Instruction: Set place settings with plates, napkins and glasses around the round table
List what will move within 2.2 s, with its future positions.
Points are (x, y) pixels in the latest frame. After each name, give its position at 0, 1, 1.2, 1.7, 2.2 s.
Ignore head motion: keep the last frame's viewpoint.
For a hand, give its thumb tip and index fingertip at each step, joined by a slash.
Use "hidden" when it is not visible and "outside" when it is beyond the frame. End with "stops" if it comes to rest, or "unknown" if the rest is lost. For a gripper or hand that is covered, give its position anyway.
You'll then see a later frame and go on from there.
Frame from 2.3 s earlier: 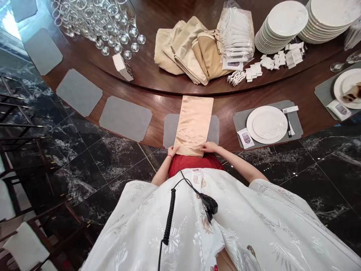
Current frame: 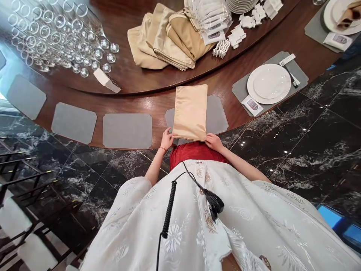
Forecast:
gold cloth napkin: (191, 113) (191, 118) (192, 119) (191, 115) (192, 124)
left hand: (175, 137)/(178, 135) (180, 142)/(177, 141) (181, 142)/(178, 141) (176, 131)/(173, 132) (182, 137)/(180, 138)
right hand: (206, 141)/(202, 140) (205, 137)/(207, 137) (206, 139)/(207, 139) (212, 125)/(212, 125) (207, 133)/(208, 134)

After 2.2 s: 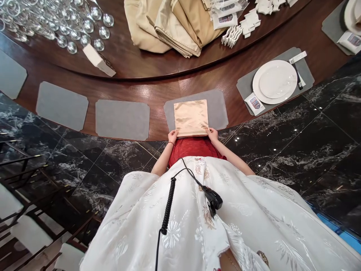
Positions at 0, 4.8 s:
gold cloth napkin: (191, 118) (196, 124)
left hand: (180, 131)/(178, 132) (199, 127)/(200, 125)
right hand: (205, 128)/(206, 130) (199, 133)/(197, 130)

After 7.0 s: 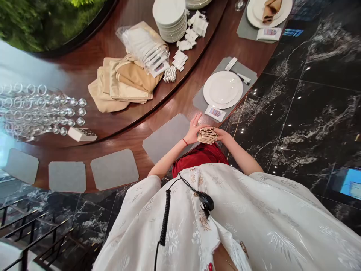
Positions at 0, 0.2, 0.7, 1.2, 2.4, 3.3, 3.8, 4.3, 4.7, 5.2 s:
gold cloth napkin: (208, 135) (220, 116) (230, 83) (225, 84) stops
left hand: (207, 134)/(208, 126) (216, 117)/(217, 116) (220, 89)/(222, 88) (207, 98)/(206, 86) (212, 104)/(212, 105) (195, 135)/(195, 134) unknown
right hand: (203, 128)/(202, 130) (218, 115)/(217, 114) (227, 94)/(223, 92) (226, 92)/(224, 91) (207, 91)/(210, 92) (204, 109)/(202, 107) (185, 152)/(183, 151) (162, 167)/(162, 166) (122, 156)/(126, 154) (82, 148)/(88, 146)

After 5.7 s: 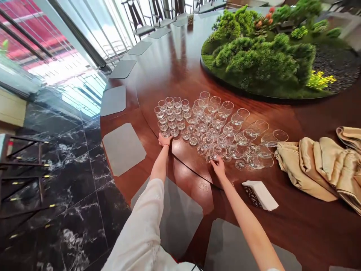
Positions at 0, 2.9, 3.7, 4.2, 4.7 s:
tall stemmed wine glass: (221, 149) hidden outside outside outside
short clear glass: (164, 129) outside outside outside outside
left hand: (171, 136)/(162, 133) outside outside outside outside

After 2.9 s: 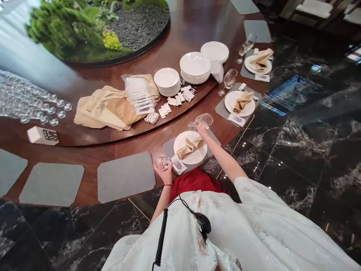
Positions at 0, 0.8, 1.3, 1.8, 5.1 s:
short clear glass: (163, 163) (166, 154) (199, 126) (188, 123) hidden
large wooden turntable: (118, 75) (118, 75) (118, 75) (118, 75) (83, 80)
left hand: (172, 162)/(154, 160) (174, 149)/(154, 154) (200, 129)/(189, 122) (190, 156)/(178, 156) (62, 145)/(68, 145)

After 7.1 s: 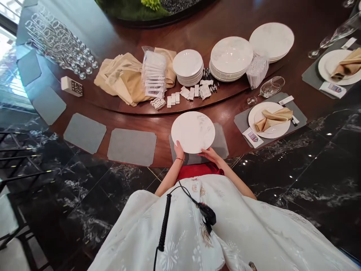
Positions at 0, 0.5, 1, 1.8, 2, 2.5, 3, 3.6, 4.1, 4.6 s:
large white dinner plate: (193, 132) (196, 142) (196, 144) (197, 144) (198, 144) (197, 144) (197, 146) (198, 147) (194, 151) (198, 145)
small white plate: (187, 62) (187, 62) (187, 62) (187, 62) (187, 62) (187, 62) (187, 62) (191, 65) (198, 137) (197, 144)
left hand: (177, 139)/(178, 136) (181, 141)/(181, 139) (182, 142)/(182, 138) (182, 149)/(182, 147) (182, 149)/(182, 146) (182, 150)/(182, 147) (183, 153)/(182, 150) (182, 152)/(182, 151) (182, 150)/(182, 149) (185, 149)/(183, 148)
right hand: (202, 148)/(203, 142) (211, 146)/(210, 142) (214, 146)/(214, 145) (215, 148)/(215, 147) (215, 148)/(215, 147) (215, 148)/(215, 149) (204, 107)/(206, 108) (202, 73)/(201, 78) (205, 145)/(206, 144) unknown

